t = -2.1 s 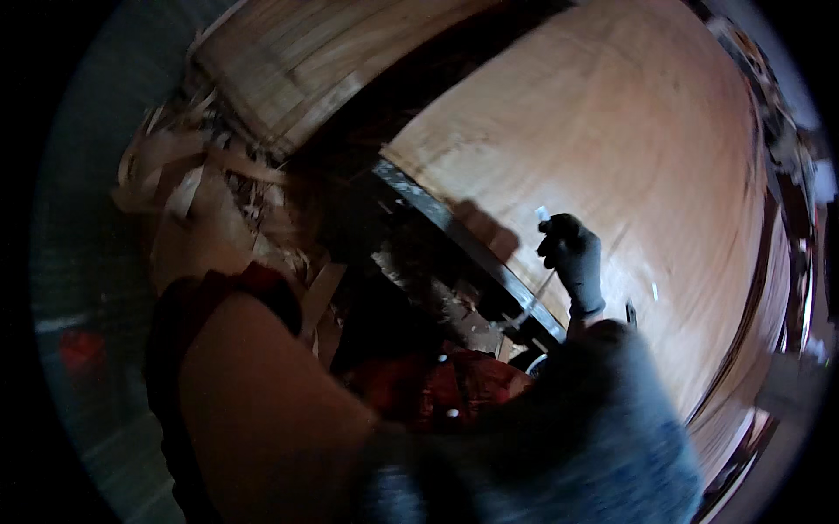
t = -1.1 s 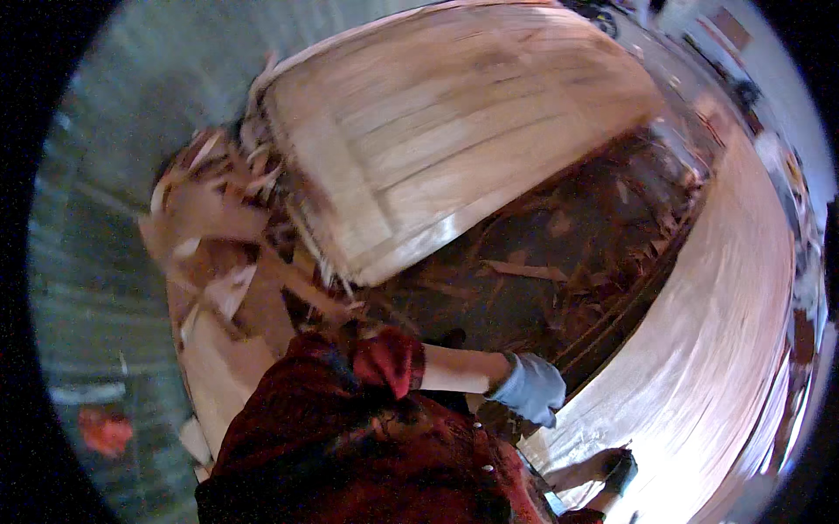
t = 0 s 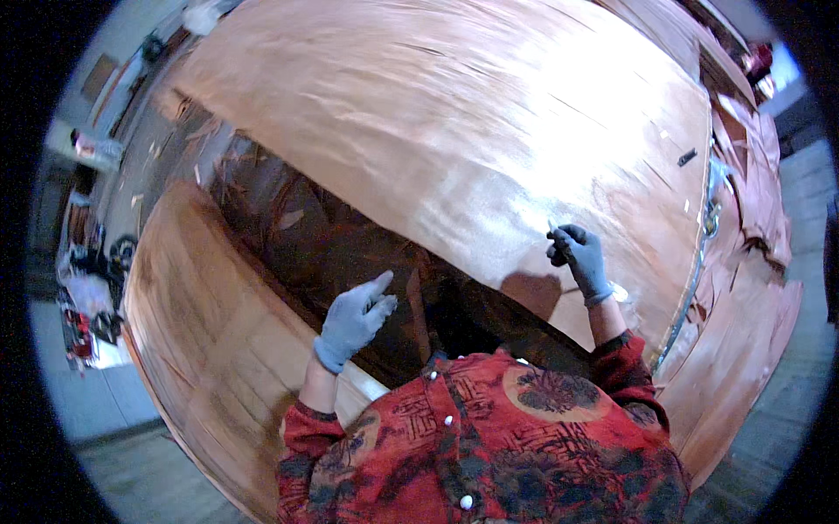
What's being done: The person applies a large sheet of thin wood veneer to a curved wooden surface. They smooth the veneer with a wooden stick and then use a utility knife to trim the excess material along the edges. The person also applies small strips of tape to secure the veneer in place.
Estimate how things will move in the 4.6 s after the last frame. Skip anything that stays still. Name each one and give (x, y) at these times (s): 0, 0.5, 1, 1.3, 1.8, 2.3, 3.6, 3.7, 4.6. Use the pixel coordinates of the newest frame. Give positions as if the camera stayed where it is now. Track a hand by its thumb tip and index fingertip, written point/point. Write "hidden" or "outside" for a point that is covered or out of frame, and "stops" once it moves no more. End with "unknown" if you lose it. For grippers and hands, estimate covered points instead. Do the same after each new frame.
long white tape strip: (552, 231) (508, 144) (491, 129) (462, 94) (443, 73) (446, 67) (444, 60) (445, 61) (452, 57)
left hand: (391, 303)/(386, 279) (397, 167)/(392, 126) (433, 87)/(430, 55) (430, 89)/(431, 55) (427, 79)/(419, 44) (406, 70)/(403, 40) (414, 58)/(418, 28) (415, 58)/(418, 27) (421, 62)/(413, 30)
right hand: (557, 230)/(550, 236) (514, 145)/(506, 153) (491, 129)/(485, 136) (464, 91)/(459, 100) (449, 71)/(453, 77) (451, 65)/(451, 71) (445, 62)/(443, 52) (446, 63)/(444, 54) (446, 62)/(455, 60)

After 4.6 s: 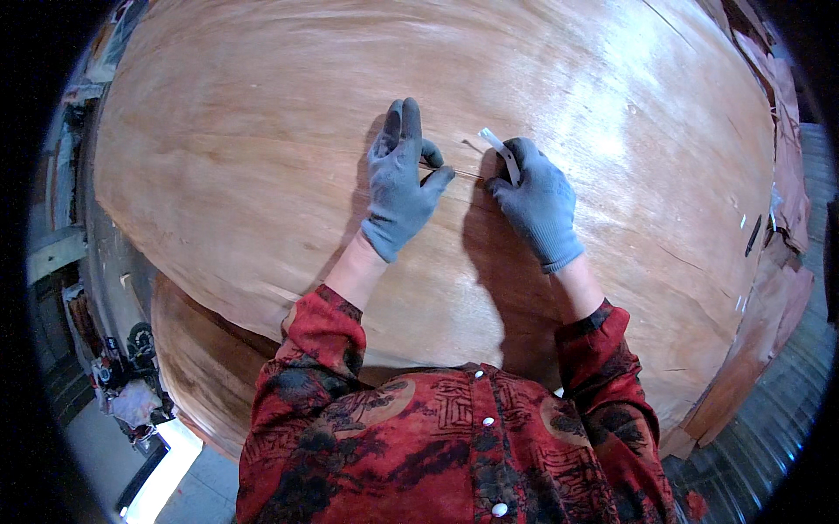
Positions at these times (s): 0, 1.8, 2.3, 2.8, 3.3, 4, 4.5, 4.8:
long white tape strip: (503, 153) (505, 177) (574, 183) (406, 162) (442, 152) (701, 319) (658, 332) (652, 296)
left hand: (444, 168)/(411, 99) (479, 215)/(475, 170) (472, 210)/(462, 163) (388, 192)/(348, 147) (427, 190)/(414, 150) (379, 167)/(376, 147) (612, 285)/(654, 255) (620, 280)/(644, 249)
right hand: (496, 170)/(509, 157) (503, 172)/(518, 175) (579, 199)/(571, 201) (421, 163)/(430, 158) (443, 150)/(464, 150) (744, 355)/(745, 341) (662, 340)/(651, 337) (667, 268)/(656, 267)

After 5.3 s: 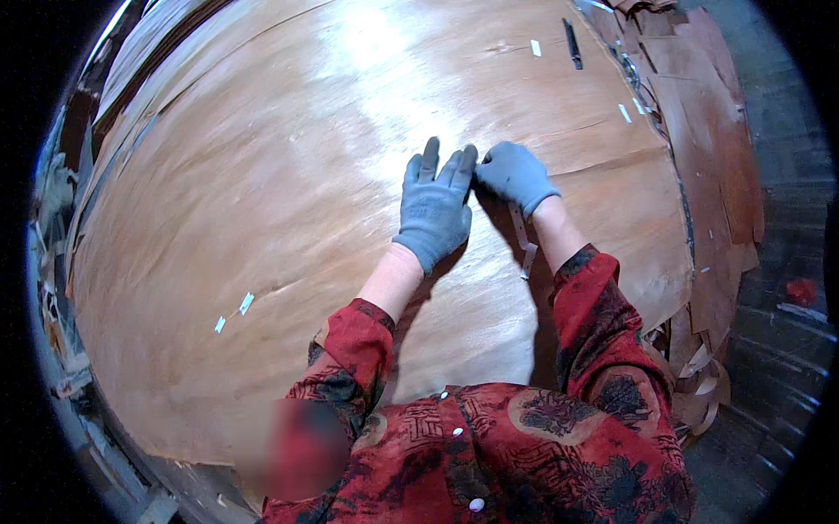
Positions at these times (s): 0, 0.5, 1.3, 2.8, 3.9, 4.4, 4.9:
long white tape strip: (520, 232) (537, 259) (547, 203) (631, 262) (631, 237) (620, 171) (603, 167)
left hand: (458, 198)/(462, 148) (454, 202)/(465, 161) (536, 154)/(550, 127) (618, 214)/(633, 186) (636, 234)/(647, 215) (582, 186)/(584, 157) (591, 186)/(605, 145)
right hand: (472, 169)/(486, 173) (514, 192)/(513, 196) (555, 139)/(560, 150) (636, 204)/(631, 223) (635, 240)/(631, 247) (625, 180)/(616, 189) (601, 158)/(605, 171)

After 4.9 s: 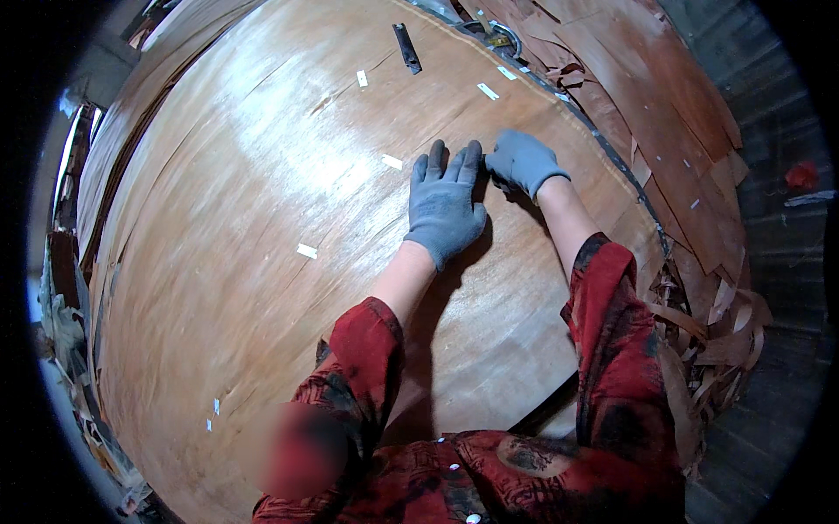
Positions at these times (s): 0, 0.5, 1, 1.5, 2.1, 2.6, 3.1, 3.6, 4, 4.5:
long white tape strip: (490, 165) (488, 226) (556, 346) (594, 436) (685, 338) (697, 238) (671, 122) (577, 40) outside (355, 4)
left hand: (471, 198)/(466, 144) (462, 202)/(470, 169) (460, 335)/(451, 294) (457, 326)/(448, 287) (443, 317)/(401, 297) (440, 332)/(400, 330) (544, 269)/(517, 283) (571, 282)/(543, 288) (590, 279)/(575, 308) (636, 193)/(665, 220)
right hand: (482, 157)/(498, 167) (494, 241)/(498, 252) (561, 358)/(552, 358) (598, 436)/(590, 438) (686, 343)/(678, 345) (698, 238)/(693, 244) (674, 123)/(671, 130) (583, 38)/(582, 45) outside outside/(360, 5)

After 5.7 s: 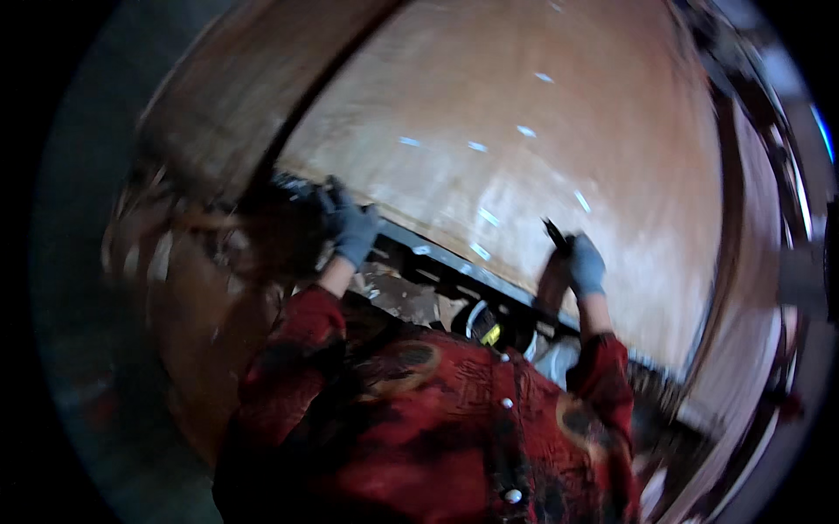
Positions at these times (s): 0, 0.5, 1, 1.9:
black utility knife: (558, 238) (618, 354) (618, 342) (637, 346)
left hand: (371, 208)/(330, 177) (363, 201)/(357, 166) (369, 236)/(370, 226) (340, 172)/(347, 169)
right hand: (566, 247)/(569, 245) (604, 338)/(602, 335) (616, 325)/(611, 328) (632, 324)/(629, 320)

